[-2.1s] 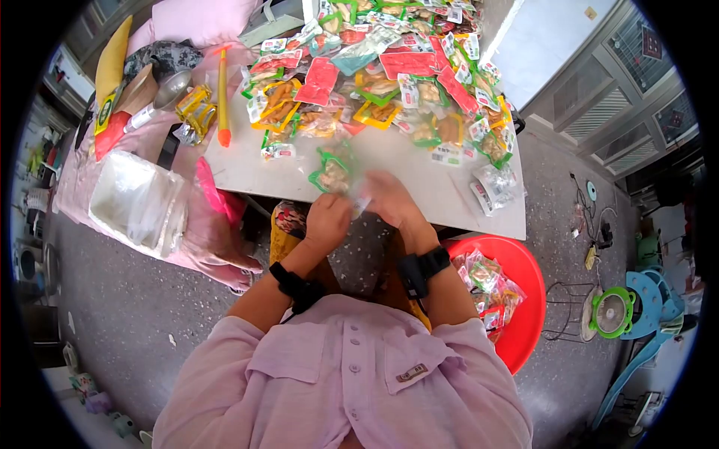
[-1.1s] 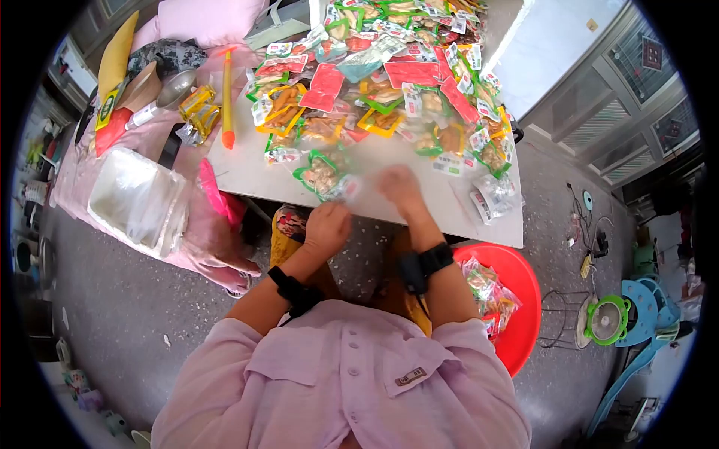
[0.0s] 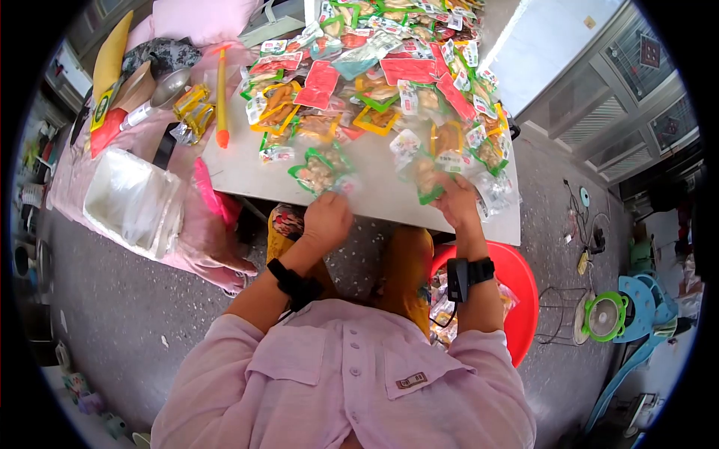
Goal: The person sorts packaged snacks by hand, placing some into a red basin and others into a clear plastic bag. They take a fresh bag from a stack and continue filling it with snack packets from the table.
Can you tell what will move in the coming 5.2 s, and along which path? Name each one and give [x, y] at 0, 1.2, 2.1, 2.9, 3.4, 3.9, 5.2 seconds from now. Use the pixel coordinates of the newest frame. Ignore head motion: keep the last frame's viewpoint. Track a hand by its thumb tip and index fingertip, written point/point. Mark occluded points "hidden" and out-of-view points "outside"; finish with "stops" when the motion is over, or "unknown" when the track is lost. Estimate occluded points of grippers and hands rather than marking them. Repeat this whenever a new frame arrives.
clear plastic zip bag: [326, 171] [326, 173] [331, 177] [334, 180] stops
green-edged snack packet: [419, 167] [380, 210] [358, 192] [363, 201] [361, 195] [353, 184] [341, 178]
left hand: [347, 210]/[344, 206] [348, 204]/[348, 195] [349, 208]/[351, 203] [345, 188]/[350, 170] [342, 201]/[349, 190] [359, 205]/[367, 191] [331, 226]/[340, 212]
right hand: [442, 174]/[435, 174] [401, 198]/[393, 197] [377, 183]/[373, 183] [382, 198]/[379, 198] [381, 195]/[380, 199] [372, 191]/[370, 194] [378, 187]/[376, 186]

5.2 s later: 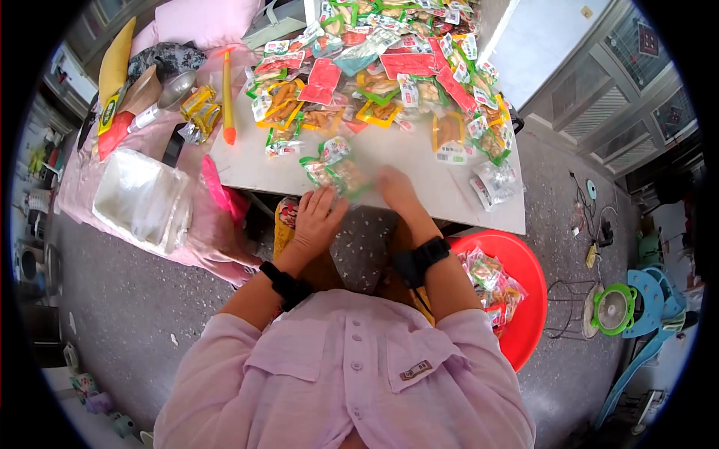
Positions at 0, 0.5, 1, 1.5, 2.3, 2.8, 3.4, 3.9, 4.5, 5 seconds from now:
clear plastic zip bag: [342, 172] [358, 168] [405, 207] [408, 246] [496, 315] [463, 334] [458, 322] [449, 322] hidden hidden
green-edged snack packet: [322, 174] [351, 168] [400, 207] [415, 249] hidden hidden hidden hidden hidden hidden
green-edged snack packet: [344, 167] [360, 166] [411, 206] [423, 248] hidden hidden hidden hidden hidden hidden
left hand: [335, 215]/[344, 200] [328, 188]/[330, 180] [371, 194]/[371, 190] [406, 230]/[408, 223] [343, 249]/[341, 247] [343, 250]/[343, 248] [339, 248]/[340, 247] [340, 248]/[340, 247] [316, 234]/[314, 234] [311, 228]/[309, 226]
right hand: [381, 177]/[380, 177] [400, 150]/[398, 145] [462, 200]/[459, 198] [432, 258]/[434, 240] [503, 319]/[503, 321] [472, 345]/[472, 348] [453, 345]/[451, 343] [463, 326]/[462, 325] [428, 336]/[428, 333] [425, 340]/[428, 334]

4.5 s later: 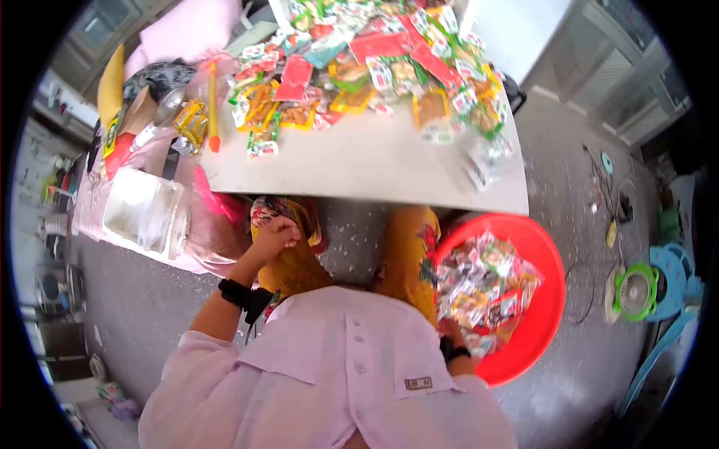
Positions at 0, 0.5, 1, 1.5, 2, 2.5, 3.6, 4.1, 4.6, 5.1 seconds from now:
clear plastic zip bag: hidden hidden hidden hidden [147, 217] [278, 168] [314, 177] [297, 160] [305, 164] [323, 167]
left hand: [296, 230]/[296, 231] [292, 225]/[290, 223] [155, 217]/[141, 211] [142, 217]/[134, 216] [140, 212]/[142, 215] [281, 183]/[281, 189] [347, 197]/[339, 186] [277, 157]/[276, 151] [321, 173]/[320, 168] [358, 177]/[358, 176]
right hand: [438, 328]/[438, 324] [434, 332]/[438, 326] [456, 268]/[457, 260] [412, 225]/[412, 221] [406, 229]/[408, 225] [364, 212]/[366, 207] [354, 187]/[352, 188] [320, 160]/[316, 160] [351, 157]/[351, 159] [364, 162]/[364, 166]

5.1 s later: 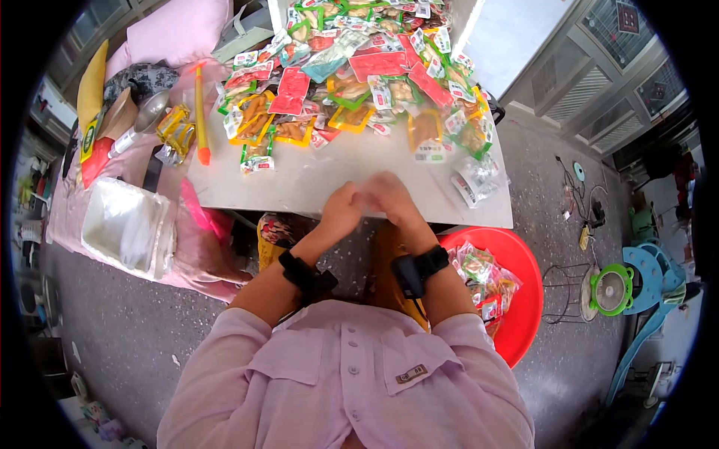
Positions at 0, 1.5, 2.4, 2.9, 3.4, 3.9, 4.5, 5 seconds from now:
clear plastic zip bag: [326, 186] [306, 174] [297, 182] [308, 176] [308, 175] [313, 176] [316, 169] [336, 175]
yellow-edged snack packet: [427, 135] [424, 130] [378, 208] [366, 201] [362, 200] [342, 176] [326, 169] [341, 174]
left hand: [361, 197]/[361, 196] [340, 191]/[339, 190] [342, 190]/[341, 188] [349, 197]/[349, 194] [349, 197]/[349, 194] [352, 199]/[353, 194] [357, 198]/[356, 191] [348, 130]/[351, 121]
right hand: [368, 182]/[367, 186] [420, 143]/[437, 135] [389, 204]/[386, 201] [383, 182]/[378, 179] [384, 201]/[380, 194] [369, 186]/[363, 177] [374, 181]/[372, 177] [391, 184]/[393, 178]

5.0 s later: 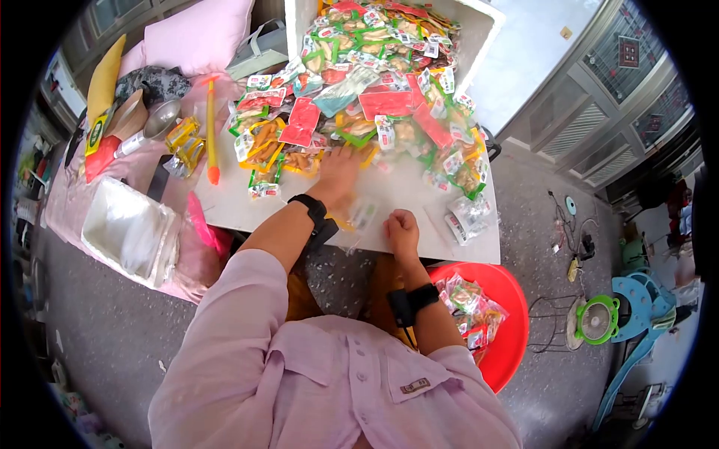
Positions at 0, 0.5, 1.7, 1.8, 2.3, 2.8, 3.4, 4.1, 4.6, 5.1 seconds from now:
clear plastic zip bag: [346, 211] [346, 211] [331, 209] [331, 210] [331, 216] [327, 218] [324, 221] [330, 224] stops
yellow-edged snack packet: [358, 154] [367, 159] [405, 240] [405, 239] [381, 236] [343, 228] [335, 228] stops
left hand: [353, 166]/[357, 158] [342, 156]/[341, 156] [352, 242]/[348, 240] [352, 238]/[348, 236] [366, 238]/[361, 239] [362, 245]/[357, 244] [347, 223]/[341, 222] [293, 169]/[294, 164] [293, 163]/[292, 160] [294, 150]/[293, 154]
right hand: [389, 220]/[391, 215] [398, 213]/[399, 208] [424, 247]/[422, 238] [423, 246]/[420, 237] [397, 234]/[390, 228] [373, 230]/[369, 230] [383, 228]/[384, 223] [387, 227]/[387, 223] [387, 227]/[388, 221] [397, 222]/[398, 217]

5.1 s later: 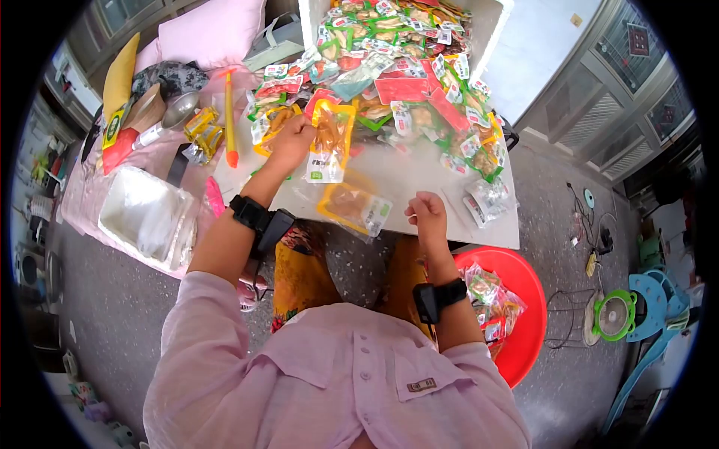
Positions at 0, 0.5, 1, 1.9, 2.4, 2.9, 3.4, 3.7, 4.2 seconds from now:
clear plastic zip bag: [348, 203] [348, 203] [344, 195] [347, 198] [346, 198] [347, 197] [350, 197] [351, 195] [372, 193]
yellow-edged snack packet: [354, 207] [354, 207] [350, 206] [346, 208] [344, 207] [345, 207] [346, 208] [346, 207] [369, 194]
yellow-edged snack packet: [329, 140] [403, 215] [425, 227] [401, 234] [370, 210] [360, 201] [358, 199] [357, 198] [374, 193]
left hand: [312, 128]/[310, 132] [385, 225]/[385, 219] [385, 238]/[383, 221] [376, 227]/[374, 223] [374, 229]/[373, 226] [372, 234]/[372, 229] [368, 249]/[375, 229] [363, 241]/[371, 229] [349, 209]/[345, 208]
right hand: [415, 200]/[415, 195] [426, 205]/[406, 206] [444, 240]/[449, 226] [422, 242]/[421, 227] [394, 215]/[386, 206] [387, 209]/[384, 208] [405, 205]/[405, 197] [394, 199]/[396, 193] [410, 176]/[410, 173]

